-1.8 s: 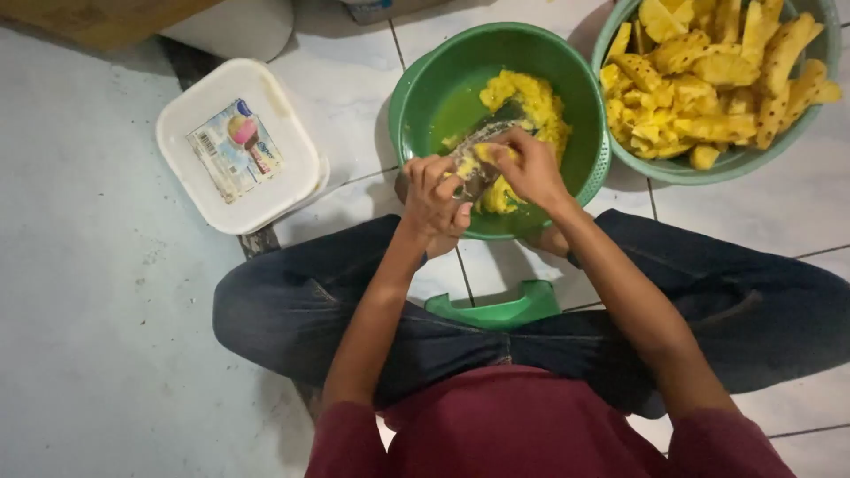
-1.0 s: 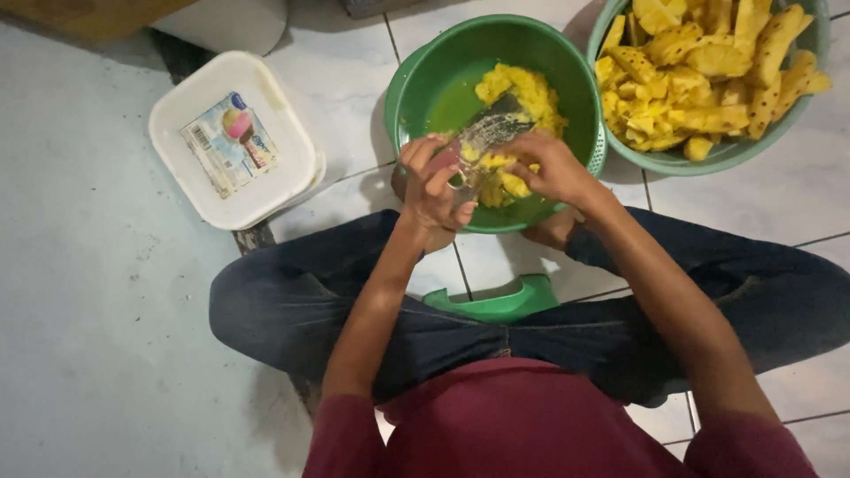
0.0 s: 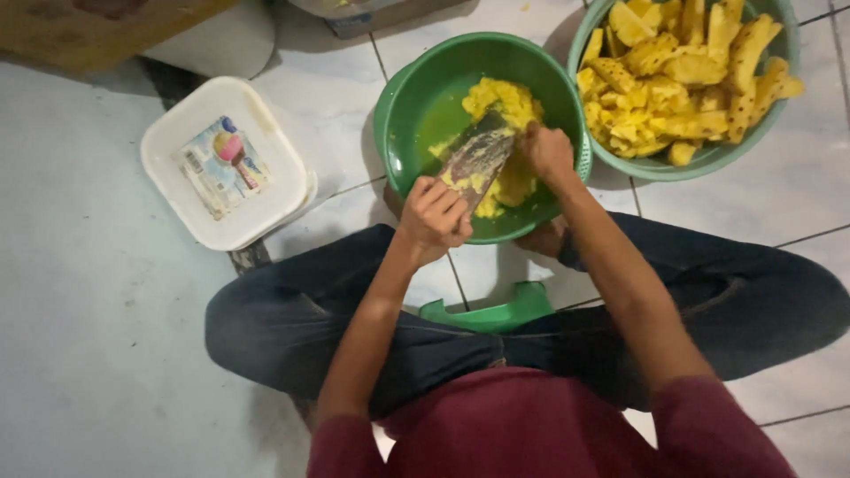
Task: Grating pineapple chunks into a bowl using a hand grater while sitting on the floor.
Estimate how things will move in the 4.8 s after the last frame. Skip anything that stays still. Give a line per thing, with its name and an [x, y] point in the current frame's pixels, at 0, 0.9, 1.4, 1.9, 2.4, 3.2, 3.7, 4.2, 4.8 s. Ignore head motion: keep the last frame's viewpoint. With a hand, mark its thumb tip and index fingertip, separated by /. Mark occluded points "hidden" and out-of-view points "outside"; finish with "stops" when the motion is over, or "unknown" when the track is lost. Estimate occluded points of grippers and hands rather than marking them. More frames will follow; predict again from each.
flat metal hand grater: [477, 159] [451, 174] [447, 179] [447, 178] [447, 176] [453, 174] stops
small pineapple chunk: hidden hidden hidden hidden hidden hidden hidden [514, 203] [477, 184]
left hand: [469, 211]/[458, 210] [438, 218]/[424, 223] [437, 226]/[420, 238] [436, 229]/[420, 240] [435, 229]/[418, 241] [439, 229]/[421, 240] [446, 227]/[433, 241] [447, 230]/[437, 238] [453, 237]/[441, 240]
right hand: [525, 139]/[529, 139] [539, 174]/[530, 184] [527, 182]/[529, 183] [556, 191]/[557, 189] [565, 215]/[555, 204] [571, 211]/[564, 210] [512, 202]/[520, 198] [505, 211]/[513, 202] [470, 190]/[474, 178]

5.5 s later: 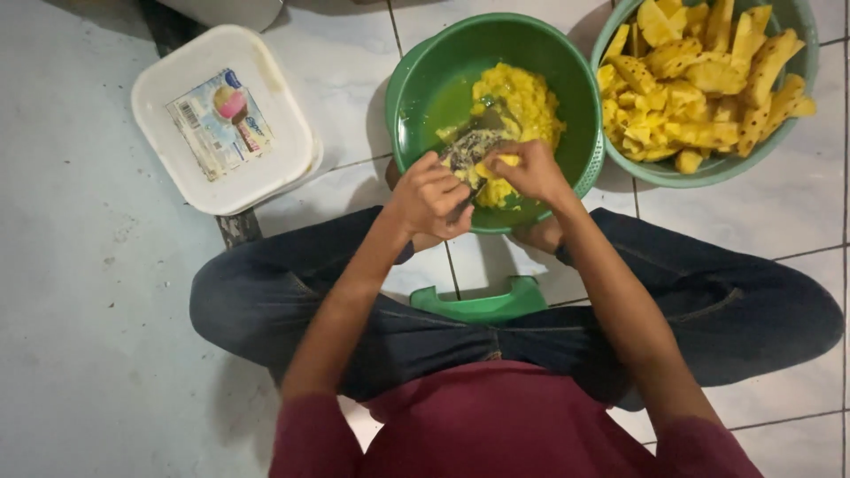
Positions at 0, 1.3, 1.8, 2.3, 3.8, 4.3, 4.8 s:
flat metal hand grater: [473, 150] [483, 154] [488, 142] [474, 154] [484, 151] stops
small pineapple chunk: [497, 163] [517, 125] [486, 166] [503, 142] [517, 128] [526, 148] [517, 149]
left hand: [476, 205]/[454, 199] [473, 207]/[469, 191] [469, 207]/[463, 191] [465, 208]/[456, 194] [472, 200]/[470, 183] [467, 188]/[461, 176] [469, 180]/[466, 164]
right hand: [494, 167]/[491, 156] [521, 119]/[523, 112] [475, 167]/[474, 154] [497, 140]/[504, 130] [515, 123]/[523, 125] [518, 144]/[526, 149] [477, 221]/[483, 216]

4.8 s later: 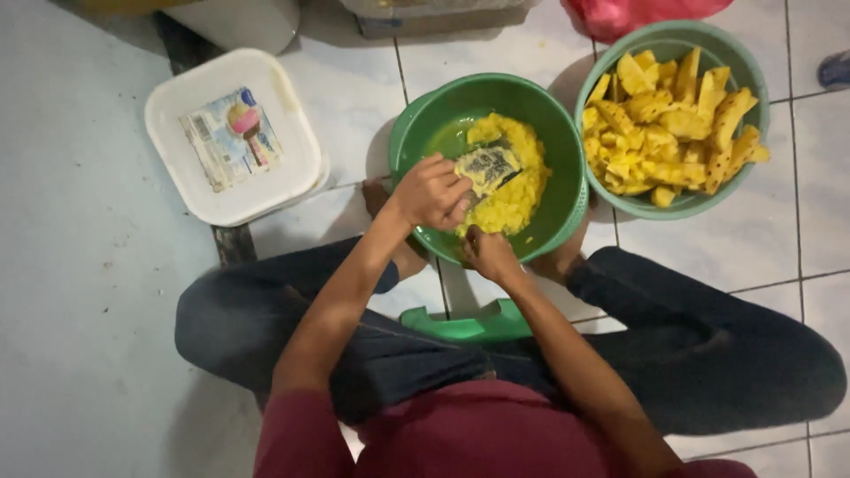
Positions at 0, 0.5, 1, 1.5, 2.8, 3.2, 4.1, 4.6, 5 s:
flat metal hand grater: [483, 170] [486, 180] [479, 180] [478, 179] [477, 188] [477, 185] stops
small pineapple chunk: [508, 180] [500, 180] [492, 181] [491, 190] [504, 181] [504, 184] [478, 194] [492, 186] [487, 190]
left hand: [467, 202]/[463, 187] [462, 213]/[459, 203] [465, 213]/[464, 205] [460, 212]/[454, 207] [456, 219]/[452, 211] [455, 217]/[450, 209] stops
right hand: [466, 246]/[471, 242] [528, 207]/[533, 205] [486, 176]/[493, 179] [485, 189]/[491, 191] [497, 176]/[506, 176] [494, 183]/[502, 183] [470, 195]/[480, 196] [486, 188]/[495, 182] [481, 187]/[490, 190]

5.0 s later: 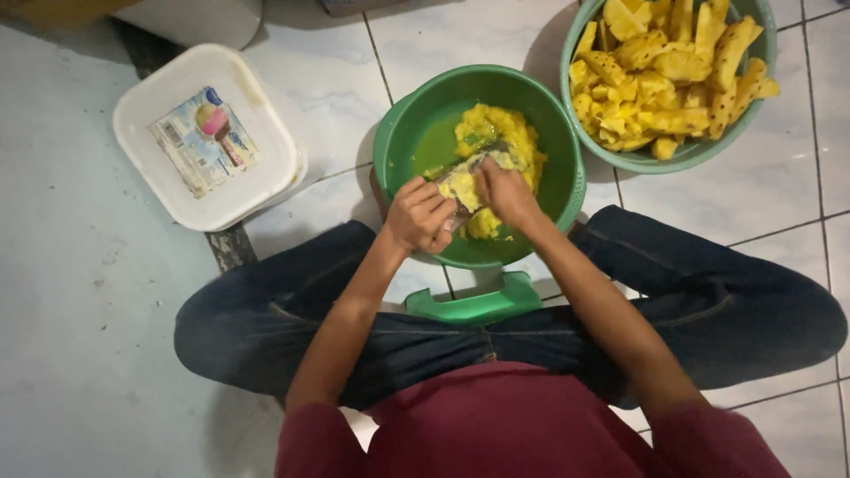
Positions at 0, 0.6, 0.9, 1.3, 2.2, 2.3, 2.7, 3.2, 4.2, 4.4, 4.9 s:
small pineapple chunk: [483, 178] [497, 173] [508, 168] [494, 180] [497, 172] [486, 182] [491, 183] [508, 175] [479, 192] [500, 177] [510, 174]
right hand: [477, 177]/[487, 177] [494, 173]/[501, 171] [505, 166]/[512, 163] [486, 177]/[496, 181] [497, 171]/[496, 166] [484, 186]/[482, 180] [496, 182]/[490, 178] [507, 172]/[504, 166] [478, 196]/[472, 187] [498, 188]/[491, 172] [507, 179]/[511, 170]

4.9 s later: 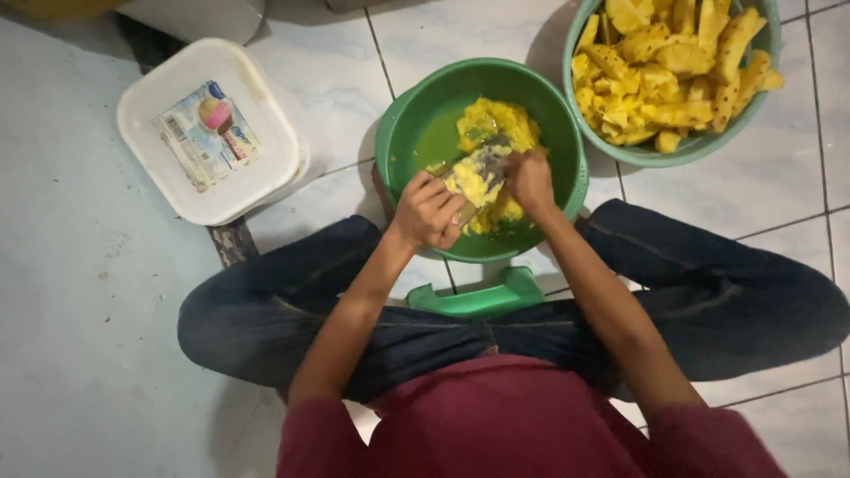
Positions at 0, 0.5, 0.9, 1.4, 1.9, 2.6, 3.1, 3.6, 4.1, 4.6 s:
small pineapple chunk: [511, 169] [497, 175] [491, 180] [476, 183] [509, 168] [500, 169] [496, 175] [485, 181] stops
right hand: [509, 174]/[513, 165] [506, 178]/[490, 164] [492, 184]/[483, 183] [476, 193]/[468, 183] [507, 178]/[505, 168] [501, 173]/[497, 164] [497, 175]/[489, 169] [482, 180]/[475, 175] [492, 178]/[485, 168] [486, 181]/[483, 175]

